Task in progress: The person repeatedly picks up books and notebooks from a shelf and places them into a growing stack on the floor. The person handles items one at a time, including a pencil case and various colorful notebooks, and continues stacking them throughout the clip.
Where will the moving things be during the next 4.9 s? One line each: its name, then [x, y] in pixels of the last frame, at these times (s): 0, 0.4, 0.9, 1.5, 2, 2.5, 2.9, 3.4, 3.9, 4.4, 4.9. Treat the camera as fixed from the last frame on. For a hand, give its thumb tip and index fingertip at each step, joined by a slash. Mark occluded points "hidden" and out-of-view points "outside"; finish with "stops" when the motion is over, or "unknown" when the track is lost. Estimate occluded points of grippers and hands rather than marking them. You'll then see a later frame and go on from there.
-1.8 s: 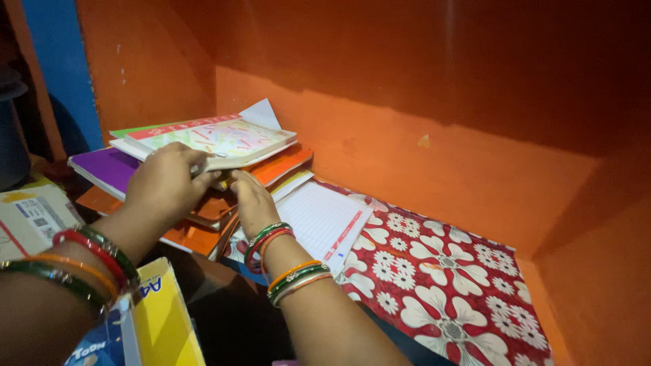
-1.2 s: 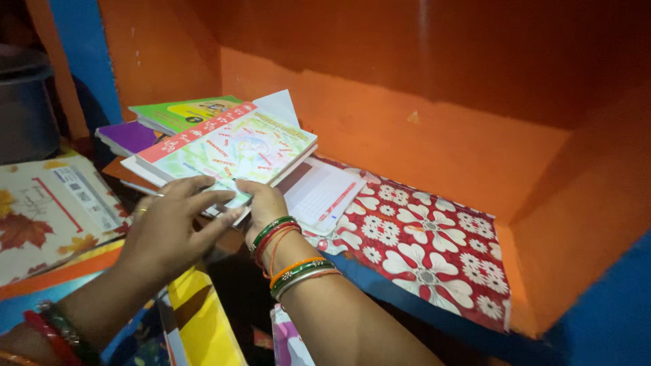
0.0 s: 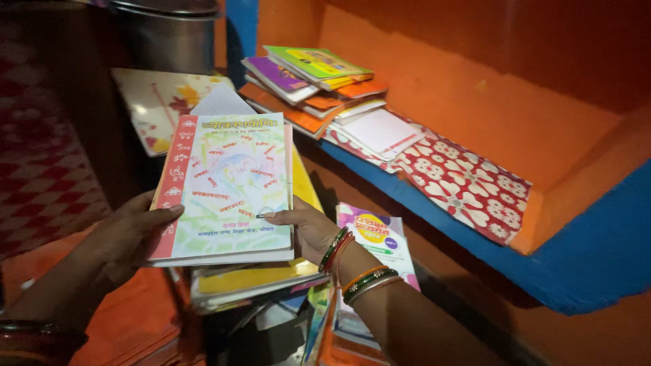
pastel Hindi textbook bundle with red spine: [226, 188] [122, 239] [21, 343] outside outside outside outside outside hidden hidden hidden
left hand: [179, 207]/[188, 198] [92, 263]/[92, 238] [20, 339]/[25, 350] outside outside outside [12, 297]/[9, 275] [157, 179]/[162, 162] [264, 135]/[263, 120] [302, 118]/[293, 102] [317, 111]/[301, 85]
right hand: [267, 217]/[256, 194] [197, 241]/[195, 223] [112, 315]/[121, 285] outside outside outside [44, 340]/[26, 287] [217, 191]/[198, 139] [323, 139]/[319, 104] [344, 129]/[347, 101] [335, 134]/[338, 108]

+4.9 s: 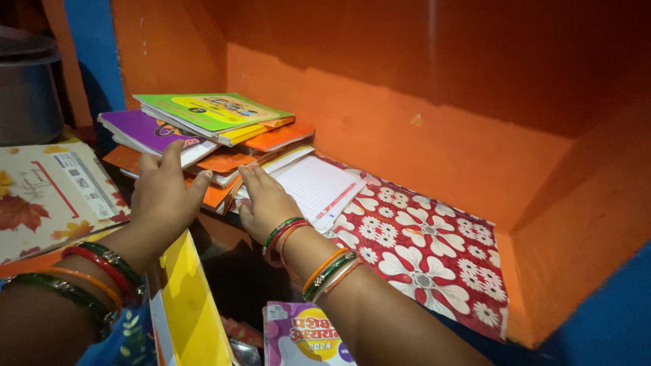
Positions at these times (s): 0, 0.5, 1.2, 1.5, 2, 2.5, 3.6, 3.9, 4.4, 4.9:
green workbook bundled with yellow notebook: [216, 112] [216, 112] [226, 123] [227, 121] [234, 128] [255, 140] [247, 212] [213, 267] outside outside
left hand: [209, 176]/[177, 139] [202, 172]/[192, 136] [232, 162]/[226, 141] [229, 155]/[222, 148] [231, 164]/[233, 153] [227, 164]/[217, 147] [187, 185]/[212, 197] [144, 243]/[170, 241] outside/[27, 343] outside
right hand: [243, 206]/[244, 165] [229, 205]/[235, 173] [239, 181]/[245, 180] [243, 175]/[244, 175] [256, 149]/[250, 158] [286, 160]/[279, 156] [344, 227]/[312, 224] [329, 249]/[300, 249] [297, 313]/[238, 317] outside

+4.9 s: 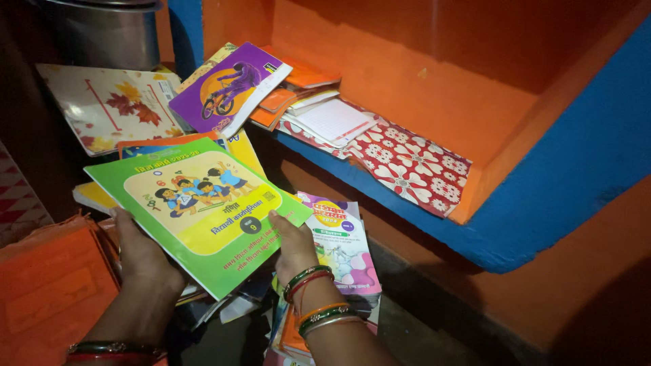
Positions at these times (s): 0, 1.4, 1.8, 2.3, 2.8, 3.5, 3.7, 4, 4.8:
green workbook bundled with yellow notebook: [201, 210] [188, 214] [75, 256] outside outside outside outside outside outside
left hand: [121, 206]/[162, 188] [64, 212]/[85, 197] outside outside outside outside outside outside outside
right hand: [272, 212]/[268, 207] [289, 203]/[295, 198] [210, 220]/[208, 205] [42, 327]/[47, 314] outside outside outside outside outside

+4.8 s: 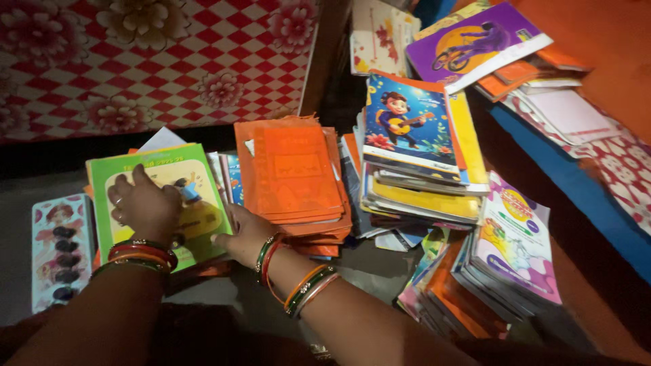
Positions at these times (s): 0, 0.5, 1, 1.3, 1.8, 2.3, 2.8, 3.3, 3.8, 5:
green workbook bundled with yellow notebook: [163, 208] [182, 173] stops
purple notebook with cyclist cover: [476, 47] [476, 47] [476, 47] [476, 47] [476, 47] [476, 47] [471, 53] [468, 54] [463, 54] [519, 74]
left hand: [170, 189]/[137, 169] [284, 144]/[276, 116] [398, 125]/[398, 98] [443, 111]/[447, 85] [473, 90]/[473, 69] [488, 85]/[485, 59] [492, 90]/[491, 62] [470, 91]/[481, 57] [468, 77]/[477, 58] [521, 107]/[532, 82]
right hand: [213, 239]/[219, 210] [314, 193]/[317, 158] [437, 161]/[447, 114] [489, 136]/[507, 92] [512, 117]/[534, 87] [509, 114]/[529, 91] [516, 99]/[531, 85] [513, 95]/[533, 81] [510, 94]/[526, 77] [553, 81]/[540, 82]

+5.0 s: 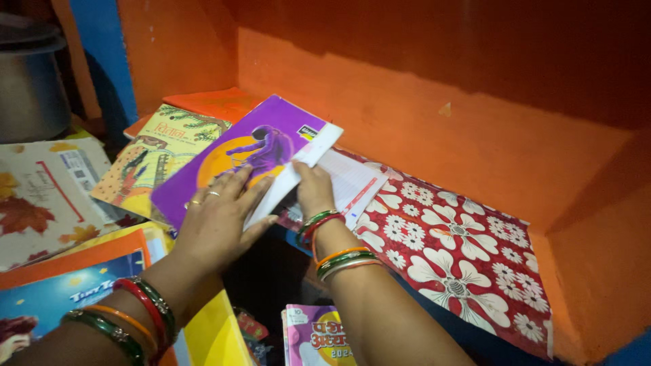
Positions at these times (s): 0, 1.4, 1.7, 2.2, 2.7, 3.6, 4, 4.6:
purple notebook with cyclist cover: [246, 168] outside outside hidden hidden hidden hidden hidden
left hand: [269, 216]/[264, 176] outside/[22, 341] outside unknown
right hand: [296, 157]/[285, 160] [182, 264]/[169, 251] outside unknown

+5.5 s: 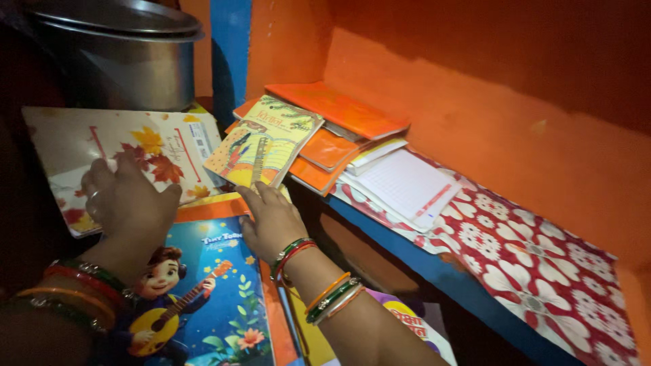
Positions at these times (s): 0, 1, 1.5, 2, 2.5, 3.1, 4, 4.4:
cream notebook with maple leaves: [127, 163] [135, 157] [145, 143] [75, 146] [87, 249] outside hidden hidden
left hand: [176, 191]/[129, 158] [116, 184]/[66, 168] [122, 168]/[123, 161] [89, 168]/[79, 149] [95, 280]/[78, 256] outside outside outside
right hand: [243, 223]/[241, 186] [235, 214]/[235, 195] [236, 217]/[234, 203] [227, 202]/[239, 205] [178, 226]/[180, 207] outside/[60, 334] outside unknown

